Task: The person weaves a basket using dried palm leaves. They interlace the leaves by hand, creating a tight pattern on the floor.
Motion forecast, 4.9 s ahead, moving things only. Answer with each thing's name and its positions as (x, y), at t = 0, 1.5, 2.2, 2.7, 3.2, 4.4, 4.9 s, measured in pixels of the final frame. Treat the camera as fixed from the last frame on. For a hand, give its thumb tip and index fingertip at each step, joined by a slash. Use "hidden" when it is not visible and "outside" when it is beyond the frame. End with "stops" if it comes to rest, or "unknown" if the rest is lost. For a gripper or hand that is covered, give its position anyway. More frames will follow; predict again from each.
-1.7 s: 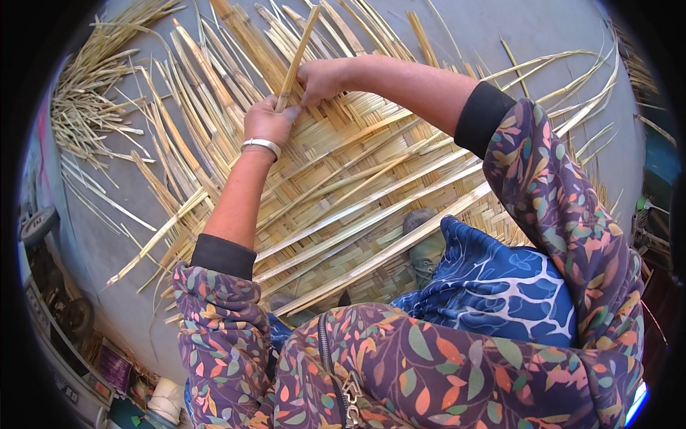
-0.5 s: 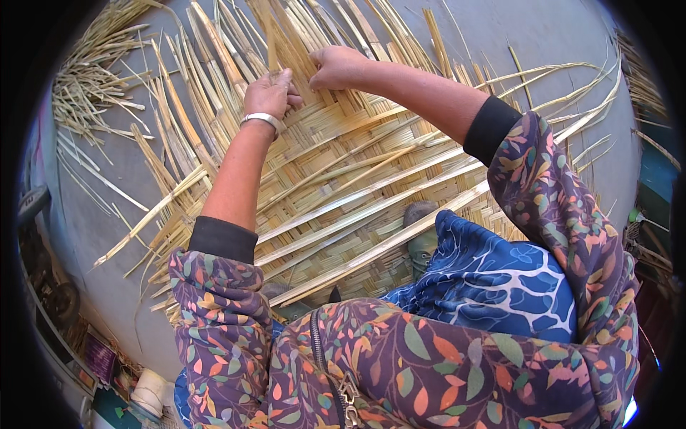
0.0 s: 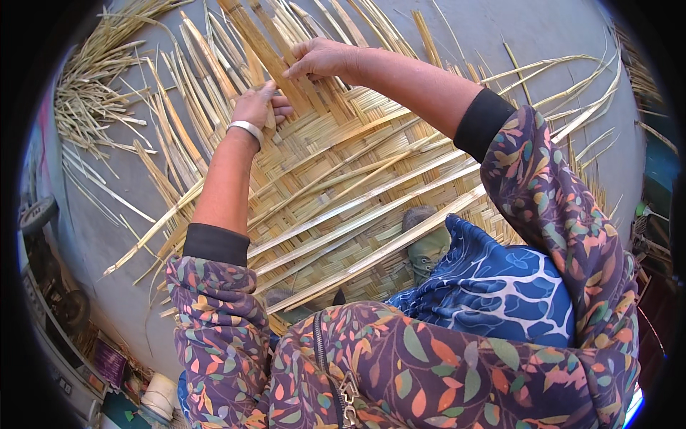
short flat palm leaf strip: (270, 107) (334, 88) (340, 82) (340, 66) (340, 66) (331, 66) (342, 79)
left hand: (272, 82)/(281, 88) (283, 140)/(278, 121) (286, 120)/(275, 119) (292, 120)/(281, 116) (283, 121)/(281, 119) (285, 129)/(280, 114) (315, 107)/(310, 90)
right hand: (281, 76)/(280, 70) (339, 86)/(335, 81) (358, 70)/(350, 65) (355, 92)/(352, 89) (352, 89)/(345, 90) (343, 44)/(346, 48) (360, 56)/(362, 63)

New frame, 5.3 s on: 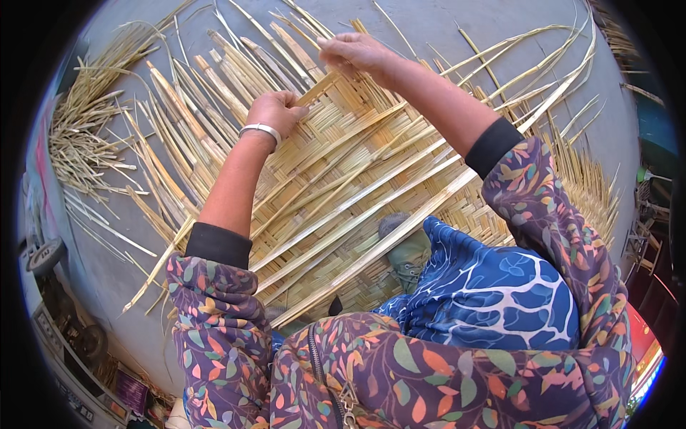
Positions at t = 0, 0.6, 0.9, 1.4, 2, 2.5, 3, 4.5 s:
short flat palm leaf strip: (317, 90) (280, 84) (281, 83) (302, 101) (307, 105) (303, 111) (303, 111) hidden
left hand: (305, 110)/(297, 113) (293, 93)/(289, 105) (294, 94)/(293, 103) (300, 100)/(299, 91) (303, 114)/(303, 108) (269, 81)/(263, 93) (281, 89)/(279, 87) (203, 199)/(199, 206)
right hand: (317, 44)/(321, 56) (280, 42)/(290, 56) (286, 58)/(293, 61) (288, 63)/(292, 66) (306, 68)/(317, 28) (325, 131)/(313, 91) (326, 131)/(311, 90) (297, 149)/(261, 152)

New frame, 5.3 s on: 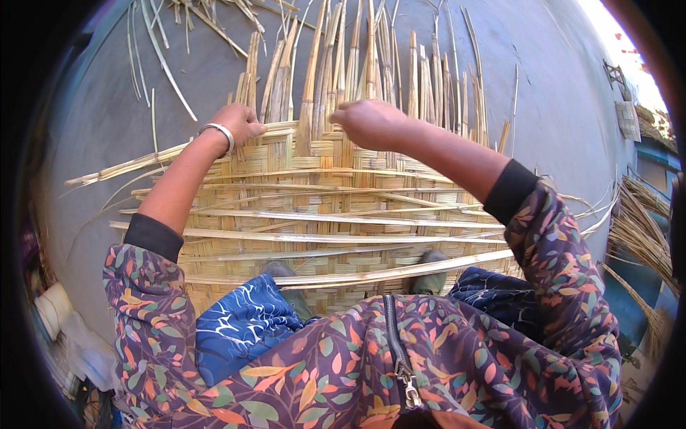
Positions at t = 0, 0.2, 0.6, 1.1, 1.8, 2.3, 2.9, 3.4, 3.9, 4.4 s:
long pale palm leaf strip: (177, 151) (170, 159) (222, 62) (233, 61) (247, 63) (269, 57) (280, 44) (280, 28) (196, 67) (161, 144)
left hand: (263, 130)/(250, 134) (249, 134)/(234, 137) (238, 111)/(239, 110) (227, 121)/(224, 126) (254, 114)/(253, 110) (265, 118)/(257, 115) (258, 121)/(260, 115) (257, 120)/(262, 112) (238, 110)/(242, 96) (220, 133)/(222, 129)
right hand: (349, 127)/(338, 124) (283, 136)/(278, 127) (268, 120)/(274, 118) (264, 126)/(272, 125) (269, 127)/(275, 124) (271, 122)/(279, 122) (279, 121)/(291, 123) (274, 118)/(287, 117) (271, 137)/(264, 122) (283, 133)/(275, 123)

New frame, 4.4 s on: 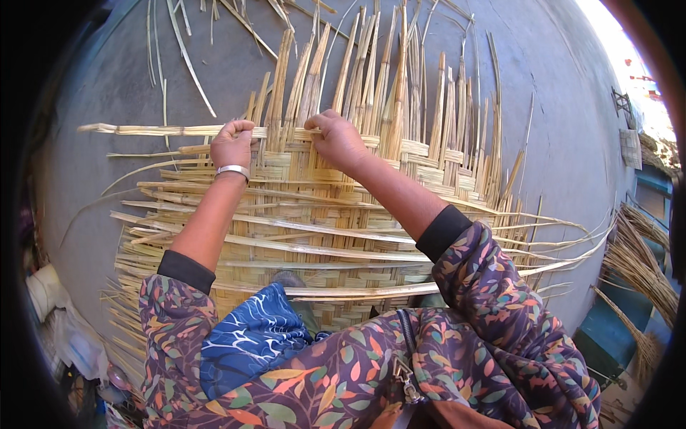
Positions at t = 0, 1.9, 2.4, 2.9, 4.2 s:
long pale palm leaf strip: (193, 131) (212, 132) stops
long thin palm leaf strip: (252, 187) (306, 165) (272, 155) (274, 157) (309, 116)
left hand: (250, 127)/(253, 124) (283, 165)/(278, 166) (240, 148)/(226, 151) (334, 152)/(325, 156) (308, 129)/(298, 124)
right hand: (315, 137)/(307, 126) (362, 171)/(366, 166) (377, 171)/(385, 172) (369, 153)/(374, 151) (372, 104)/(379, 103)

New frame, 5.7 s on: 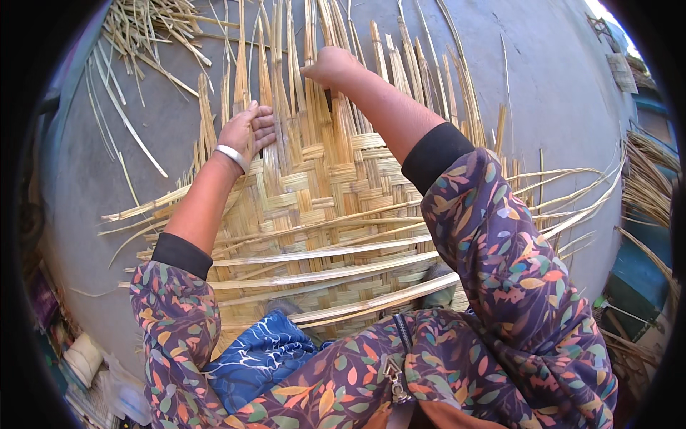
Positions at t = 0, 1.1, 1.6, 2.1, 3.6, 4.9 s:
long thin palm leaf strip: (254, 113) (249, 107) (258, 115) (277, 122) (347, 128) (327, 110)
left hand: (255, 102)/(269, 111) (261, 100)/(271, 104) (282, 109)/(290, 112) (271, 125)/(274, 125) (338, 133)/(328, 132) (329, 117)/(320, 124)
right hand: (303, 72)/(322, 75) (298, 87)/(298, 85) (295, 86)/(288, 81) (352, 84)/(346, 78) (390, 117)/(383, 115) (348, 92)/(351, 92)

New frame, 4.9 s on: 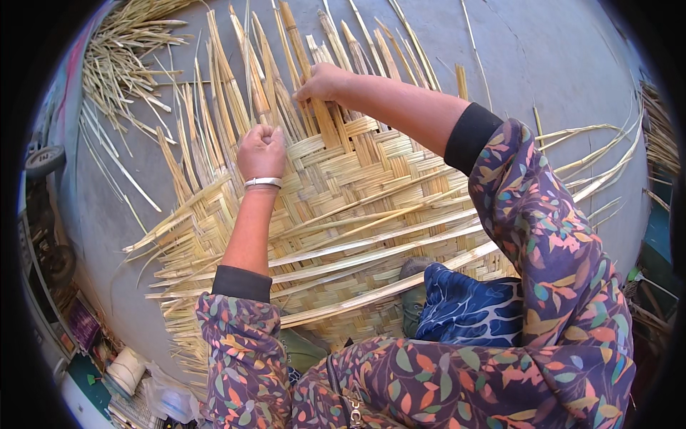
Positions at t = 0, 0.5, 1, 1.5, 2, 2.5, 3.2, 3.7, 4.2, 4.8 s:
long thin palm leaf strip: (274, 123) (298, 125) (339, 121) (364, 111) (363, 89) (343, 85) (350, 99) (356, 111) hidden hidden
left hand: (278, 130)/(272, 138) (291, 136)/(285, 141) (297, 133)/(291, 133) (356, 117)/(346, 119) (352, 107)/(342, 112) (344, 99)/(336, 108) (348, 102)/(343, 107) (346, 113)/(343, 101) (365, 147)/(353, 116) (321, 157)/(293, 134)
right hand: (290, 99)/(296, 96) (325, 86)/(325, 84) (362, 111)/(356, 109) (381, 103)/(371, 101) (370, 53)/(374, 59) (351, 80)/(352, 75) (356, 76)/(356, 65) (371, 88)/(371, 80) (375, 93)/(376, 88) (356, 119)/(334, 99)

